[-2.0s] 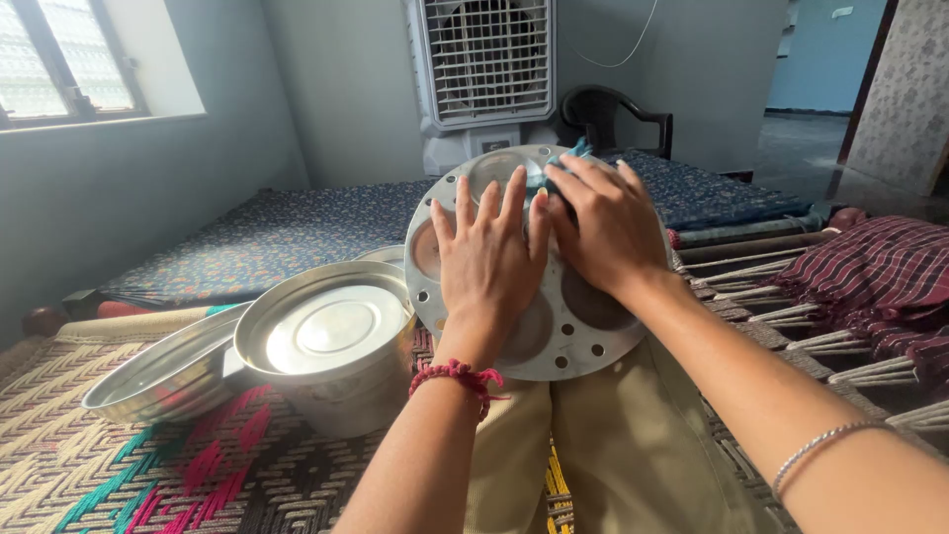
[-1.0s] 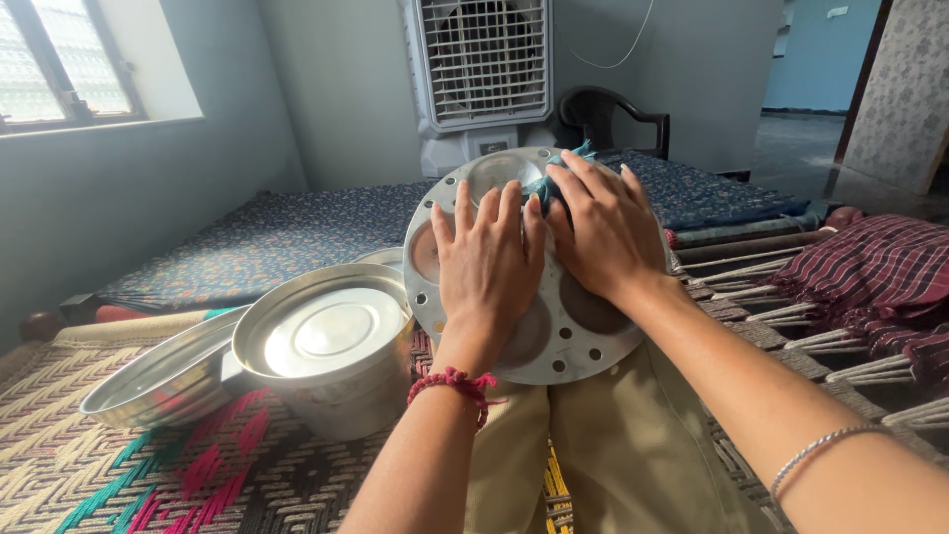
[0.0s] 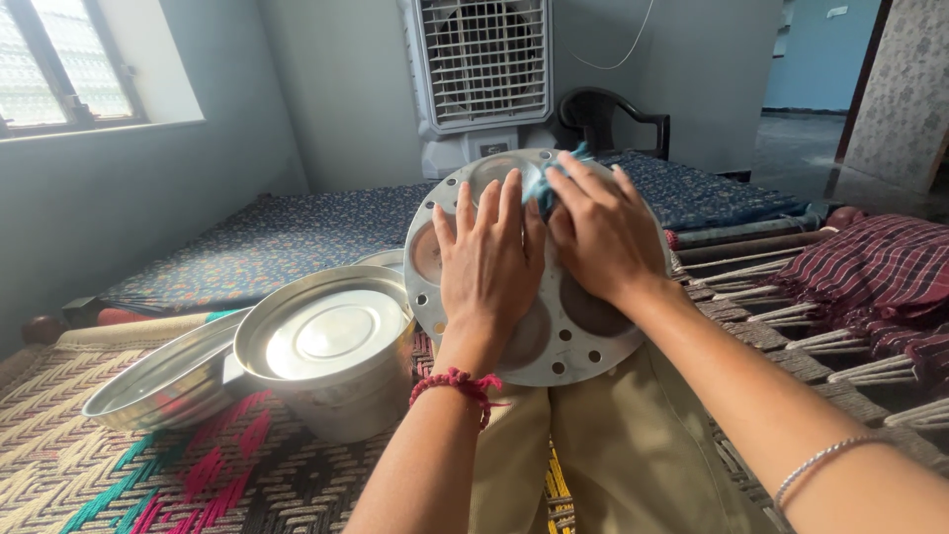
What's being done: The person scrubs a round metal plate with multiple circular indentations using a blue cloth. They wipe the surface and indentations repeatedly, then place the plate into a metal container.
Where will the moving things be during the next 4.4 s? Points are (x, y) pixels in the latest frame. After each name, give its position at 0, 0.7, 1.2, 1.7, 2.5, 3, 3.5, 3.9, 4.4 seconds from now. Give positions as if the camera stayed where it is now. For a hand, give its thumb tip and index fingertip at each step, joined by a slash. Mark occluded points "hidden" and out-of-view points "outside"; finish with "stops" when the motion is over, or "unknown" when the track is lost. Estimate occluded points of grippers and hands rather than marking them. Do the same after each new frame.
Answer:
blue cloth: (552, 177) (554, 198) (564, 193) (558, 203) (581, 205) (574, 191) (586, 202) (548, 188) (542, 178)
left hand: (535, 216)/(511, 171) (538, 218)/(513, 174) (534, 215)/(512, 175) (534, 216)/(512, 178) (532, 215)/(512, 179) (531, 214)/(511, 181) (531, 214)/(511, 182) (532, 214)/(509, 180) (565, 233)/(570, 179)
right hand: (560, 208)/(554, 171) (562, 217)/(548, 199) (580, 206)/(562, 178) (572, 207)/(561, 188) (597, 203)/(590, 186) (581, 200)/(581, 184) (591, 209)/(597, 206) (572, 201)/(572, 174) (581, 197)/(568, 134)

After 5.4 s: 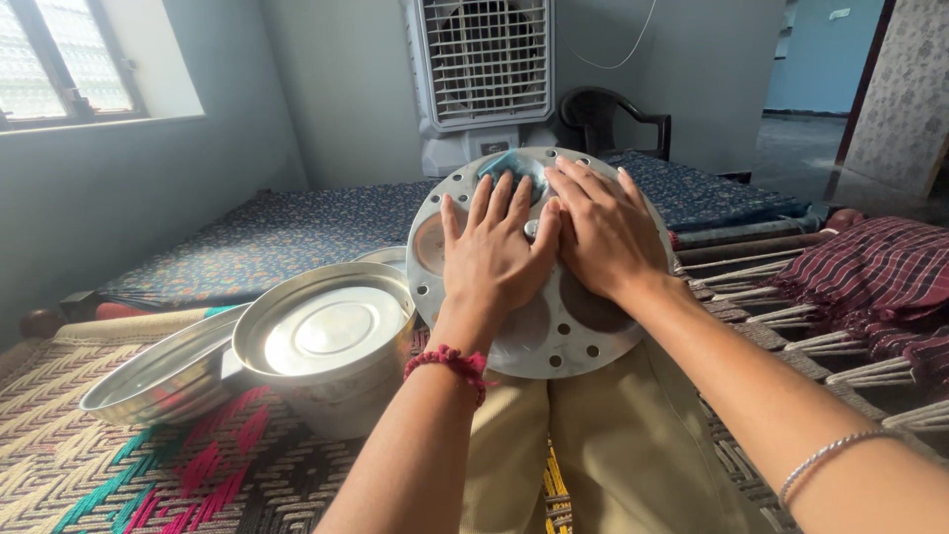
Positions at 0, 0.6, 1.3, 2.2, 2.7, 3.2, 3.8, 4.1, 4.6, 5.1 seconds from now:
blue cloth: (509, 169) (483, 207) (460, 173) (499, 188) (504, 167) (555, 154) (580, 148) (560, 164) stops
left hand: (554, 212)/(519, 175) (533, 270)/(488, 212) (490, 208)/(464, 170) (510, 229)/(508, 198) (548, 200)/(516, 169) (526, 131)/(488, 116) (562, 214)/(551, 145) (545, 181)/(518, 142) (552, 182)/(525, 142) (557, 213)/(537, 154)
right hand: (553, 205)/(552, 169) (554, 209)/(549, 171) (555, 209)/(556, 168) (554, 214)/(551, 170) (552, 211)/(557, 161) (531, 223)/(537, 166) (549, 225)/(557, 166) (543, 218)/(541, 193) (543, 249)/(535, 219) (543, 209)/(537, 171)

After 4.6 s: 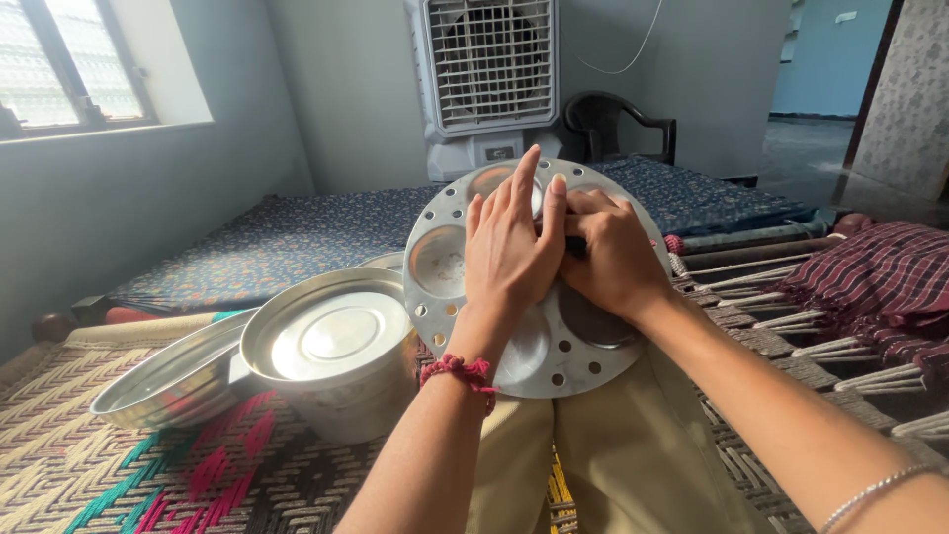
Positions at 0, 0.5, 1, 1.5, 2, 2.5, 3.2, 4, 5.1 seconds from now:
round metal idli plate: (535, 277) (534, 273) (539, 265) (543, 250) (535, 245) (528, 234) (528, 235) (523, 235) (531, 260)
blue cloth: (566, 169) (567, 169) (564, 178) (560, 174) (555, 171) (550, 167) (585, 170) (549, 182) (556, 186)
left hand: (557, 186)/(530, 147) (563, 218)/(542, 158) (550, 228)/(504, 193) (545, 202)/(485, 198) (536, 194)/(486, 194) (531, 202)/(491, 166) (535, 208)/(494, 168) (531, 209)/(489, 169) (534, 240)/(500, 205)
right hand: (548, 254)/(540, 224) (547, 213)/(542, 175) (565, 203)/(554, 173) (554, 214)/(550, 211) (562, 228)/(545, 225) (538, 218)/(535, 171) (565, 208)/(583, 159) (539, 232)/(531, 191) (570, 209)/(545, 178)

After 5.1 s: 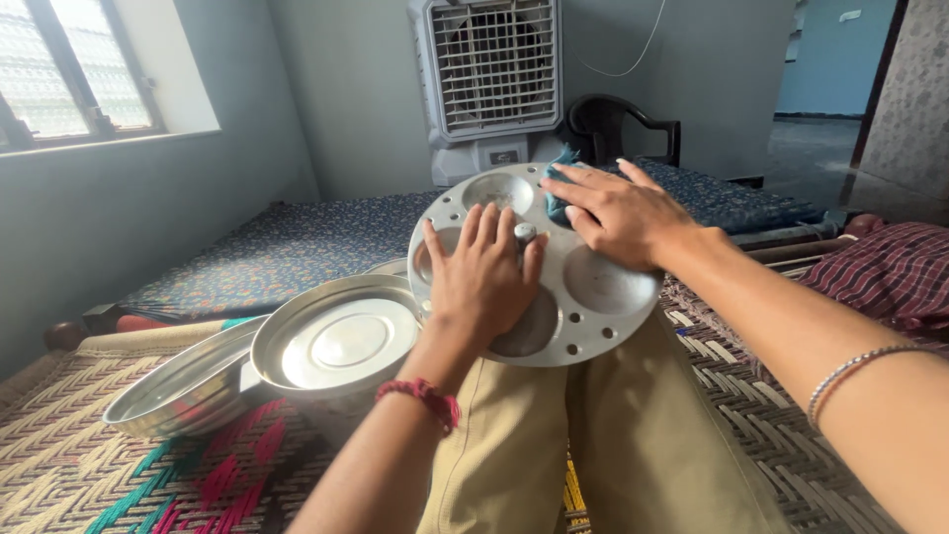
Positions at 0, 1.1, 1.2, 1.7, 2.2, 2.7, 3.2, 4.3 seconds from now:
blue cloth: (559, 190) (568, 203) (581, 199) (595, 176) (552, 204) (547, 202) (532, 193) (540, 197)
left hand: (538, 243)/(504, 209) (555, 231)/(504, 200) (554, 232)/(503, 201) (553, 233)/(499, 200) (553, 236)/(500, 204) (552, 239)/(505, 198) (556, 250)/(521, 178) (552, 222)/(495, 198)
right hand: (573, 213)/(548, 182) (577, 218)/(564, 203) (587, 212)/(580, 197) (586, 205)/(593, 170) (569, 229)/(551, 198) (562, 228)/(540, 205) (565, 237)/(534, 210) (559, 226)/(537, 201)

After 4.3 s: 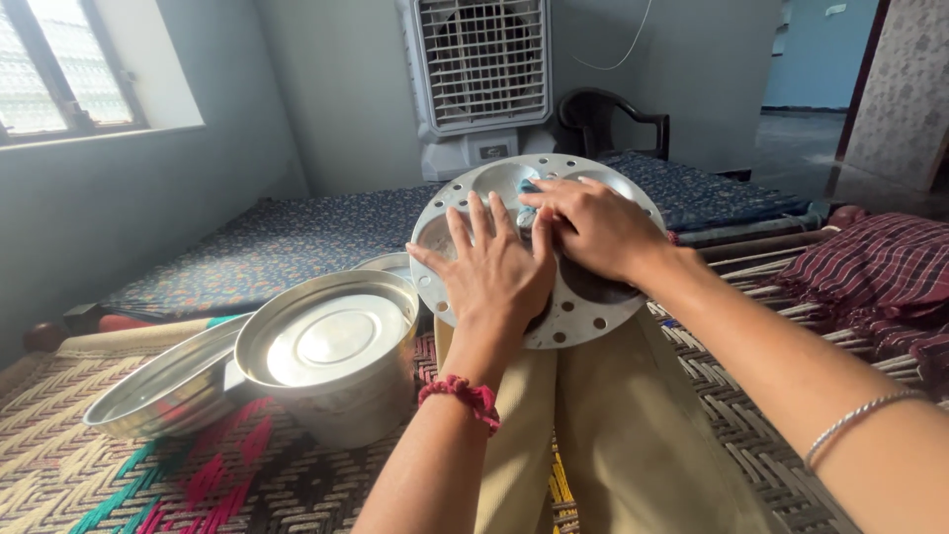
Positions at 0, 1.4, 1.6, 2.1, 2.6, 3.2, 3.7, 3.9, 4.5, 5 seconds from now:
blue cloth: (529, 190) (531, 195) (540, 196) (533, 194) (562, 171) (548, 188) (532, 196) (544, 187) (567, 185) (571, 189)
left hand: (542, 215)/(485, 191) (508, 211)/(485, 187) (507, 212)/(484, 187) (508, 213)/(485, 187) (508, 210)/(486, 188) (508, 211)/(486, 190) (512, 212)/(487, 186) (514, 205)/(488, 187) (517, 207)/(491, 188) (544, 222)/(507, 188)
right hand: (549, 219)/(527, 195) (553, 218)/(532, 197) (555, 226)/(545, 212) (553, 224)/(532, 200) (563, 206)/(564, 163) (564, 216)/(550, 184) (555, 228)/(535, 197) (554, 217)/(544, 183) (567, 211)/(576, 178) (564, 213)/(576, 209)

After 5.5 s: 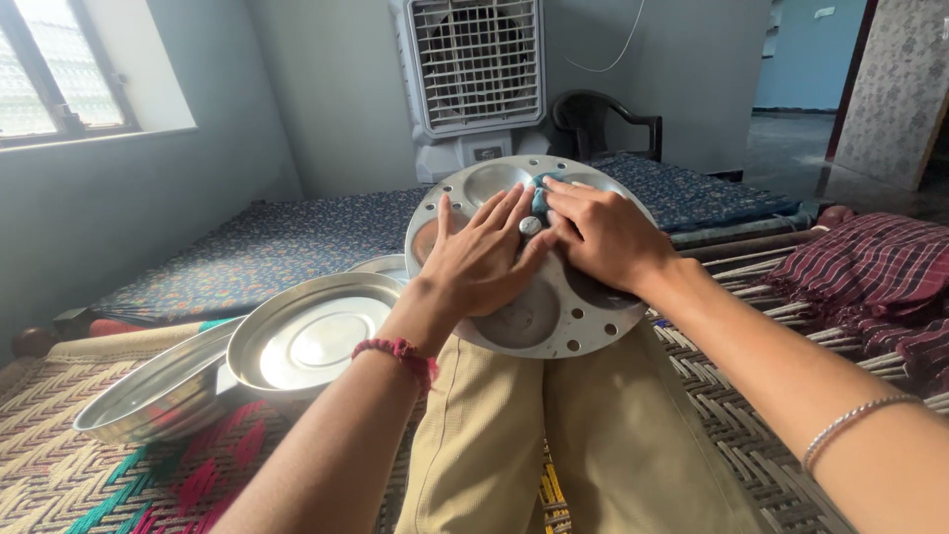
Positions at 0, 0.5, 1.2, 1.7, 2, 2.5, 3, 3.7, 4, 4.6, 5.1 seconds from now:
round metal idli plate: (534, 255) (529, 254) (522, 241) stops
blue cloth: (543, 193) (543, 181) (558, 171) (553, 177) (513, 174) (518, 188) (513, 196) (509, 181) (518, 189) (484, 155) (511, 170)
left hand: (550, 241)/(523, 186) (539, 227)/(492, 197) (535, 223)/(483, 187) (524, 220)/(492, 189) (539, 232)/(518, 173) (556, 244)/(545, 176) (555, 238)/(533, 202) (538, 237)/(509, 200) (537, 236)/(513, 204) (520, 195)/(475, 163) (535, 197)/(510, 179)
right hand: (555, 218)/(554, 206) (547, 199)/(549, 182) (556, 195)/(568, 160) (553, 203)/(566, 164) (538, 221)/(533, 173) (549, 220)/(546, 193) (539, 226)/(543, 207) (553, 211)/(556, 175) (538, 222)/(555, 177) (548, 213)/(560, 177) (548, 206)/(560, 183)

